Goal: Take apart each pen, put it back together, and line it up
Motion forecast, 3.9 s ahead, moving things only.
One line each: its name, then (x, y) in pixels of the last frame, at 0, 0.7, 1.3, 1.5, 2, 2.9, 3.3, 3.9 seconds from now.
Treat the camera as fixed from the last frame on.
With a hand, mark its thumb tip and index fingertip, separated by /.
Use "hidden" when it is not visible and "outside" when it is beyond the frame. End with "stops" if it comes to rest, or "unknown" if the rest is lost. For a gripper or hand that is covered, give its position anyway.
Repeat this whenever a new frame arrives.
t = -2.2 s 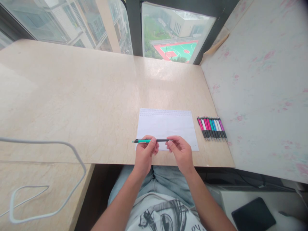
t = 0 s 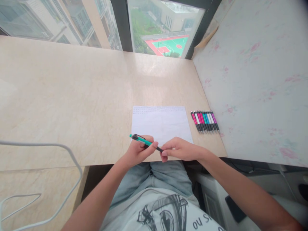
green pen barrel: (141, 139) (137, 127) (141, 124) (142, 124) (152, 121) (143, 117) (138, 123) (139, 128)
black rubber pen grip: (159, 149) (157, 131) (159, 135) (158, 135) (160, 140) (159, 125) (159, 127) (158, 128)
left hand: (159, 145)/(145, 154) (151, 126)/(149, 138) (154, 129)/(157, 131) (154, 131)/(157, 130) (158, 138)/(163, 135) (157, 122)/(155, 121) (155, 126)/(154, 122) (151, 128)/(152, 126)
right hand: (163, 153)/(163, 163) (164, 134)/(163, 138) (163, 139)/(161, 146) (161, 140)/(160, 147) (161, 148)/(159, 153) (160, 127)/(159, 129) (162, 128)/(162, 129) (165, 128)/(163, 130)

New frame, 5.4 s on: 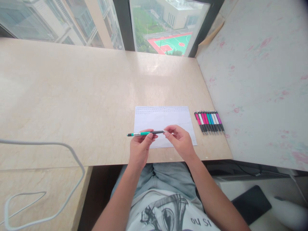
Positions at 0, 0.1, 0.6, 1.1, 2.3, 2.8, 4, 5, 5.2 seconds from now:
green pen barrel: (139, 134) (139, 134) (139, 135) (138, 134) (132, 133) (132, 133) (137, 136) (128, 134) (132, 133)
small metal pen tip: (165, 132) (165, 132) (165, 132) (165, 131) hidden (151, 122) stops
black rubber pen grip: (158, 132) (158, 132) (157, 133) (156, 132) (148, 130) (147, 130) (157, 134) (153, 121) (153, 121)
left hand: (153, 134)/(152, 131) (153, 134)/(152, 131) (153, 134)/(152, 131) (151, 134)/(150, 131) (143, 133)/(144, 130) (144, 132)/(144, 130) (150, 135)/(150, 133) (140, 132)/(141, 130) (144, 132)/(144, 131)
right hand: (165, 132)/(165, 131) (166, 132)/(165, 131) (165, 133)/(164, 130) (165, 133)/(165, 130) (160, 119)/(157, 119) (158, 124)/(154, 120) (153, 135)/(153, 135) (158, 121)/(158, 121) (157, 127)/(154, 128)

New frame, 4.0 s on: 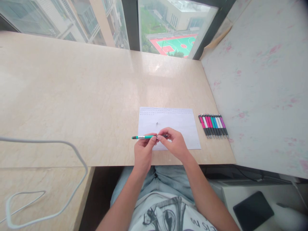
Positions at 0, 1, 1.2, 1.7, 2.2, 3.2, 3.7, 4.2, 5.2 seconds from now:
green pen barrel: (142, 137) (133, 135) (137, 135) (143, 136) (141, 135) (138, 135) (135, 136) (141, 136) (146, 138)
black rubber pen grip: (164, 136) (158, 123) stops
black inner pen tube: hidden (152, 133) (156, 134) (163, 137) (166, 138) (162, 125) stops
thin pen ink refill: hidden hidden hidden hidden (158, 137) (157, 135) (155, 134) (159, 136) (166, 129)
small pen spring: hidden hidden hidden hidden hidden (161, 135) (169, 127) hidden hidden
left hand: (155, 137)/(155, 135) (146, 133)/(146, 132) (149, 134)/(149, 132) (156, 137)/(156, 135) (153, 135)/(152, 135) (151, 134)/(150, 134) (148, 133)/(147, 133) (154, 135)/(153, 134) (158, 138)/(158, 137)
right hand: (159, 137)/(159, 137) (163, 123)/(162, 123) (163, 129)/(159, 130) (166, 139)/(164, 139) (171, 141)/(168, 140) (164, 132)/(159, 134) (170, 128)/(168, 129) (166, 134)/(162, 135) (166, 137)/(161, 141)

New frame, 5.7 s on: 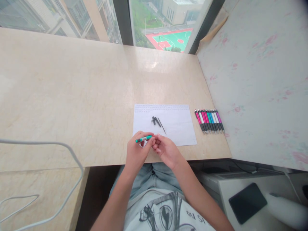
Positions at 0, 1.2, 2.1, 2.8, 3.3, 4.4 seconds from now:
green pen barrel: (143, 139) (140, 137) (167, 123) (167, 121) (167, 121) (160, 133)
small white pen clicker piece: (155, 135) (165, 120) hidden hidden hidden hidden
left hand: (153, 139)/(154, 137) (153, 138)/(153, 135) (161, 142)/(161, 145) (140, 137)/(142, 132) (143, 139)/(143, 133) (164, 140)/(164, 137)
right hand: (156, 135)/(153, 139) (172, 126)/(162, 119) (166, 125)/(167, 128) (183, 131)/(180, 129) (181, 129)/(179, 127) (169, 136)/(167, 134)

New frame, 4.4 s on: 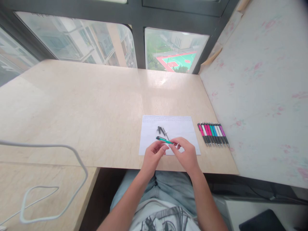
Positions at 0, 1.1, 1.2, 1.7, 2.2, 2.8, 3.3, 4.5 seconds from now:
green pen barrel: (164, 140) (149, 138) (149, 138) (150, 139) (151, 140) (149, 139) (150, 139) (155, 142)
thin pen ink refill: (166, 133) (166, 133) (166, 133) (166, 133) (166, 133) (167, 134) (169, 133) (170, 145)
small white pen clicker piece: hidden (167, 131) (167, 131) (163, 138) (160, 140) hidden hidden hidden
left hand: (167, 146)/(167, 144) (153, 140)/(154, 138) (153, 140)/(154, 138) (153, 141)/(154, 138) (154, 142)/(155, 139) (153, 141)/(154, 138) (153, 141)/(155, 138) (158, 144)/(159, 141)
right hand: (172, 143)/(170, 142) (169, 133)/(166, 132) (169, 133)/(166, 133) (165, 139)/(164, 139) (162, 141)/(160, 142) (171, 141)/(171, 143) (173, 140)/(174, 141) (178, 147)/(175, 148)

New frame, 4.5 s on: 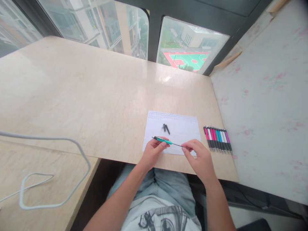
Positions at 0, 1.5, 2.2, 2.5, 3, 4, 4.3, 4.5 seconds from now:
green pen barrel: (162, 141) (160, 138) (160, 139) (153, 135) (151, 135) (154, 135) (155, 136) (157, 137)
thin pen ink refill: (177, 145) (173, 142) (172, 142) (166, 136) (163, 136) (166, 136) (168, 137) (171, 138)
small pen spring: hidden hidden hidden hidden hidden (168, 128) (173, 130) (177, 134)
left hand: (165, 142)/(165, 139) (163, 141)/(163, 139) (162, 141)/(163, 139) (156, 137)/(157, 135) (151, 136)/(152, 134) (156, 137)/(157, 135) (158, 138)/(158, 136) (161, 139)/(161, 137)
right hand: (185, 148)/(182, 149) (178, 144)/(177, 147) (176, 143)/(174, 145) (174, 144)/(172, 136) (171, 133)/(170, 131) (171, 134)/(167, 130) (174, 134)/(172, 132) (177, 136)/(176, 135)

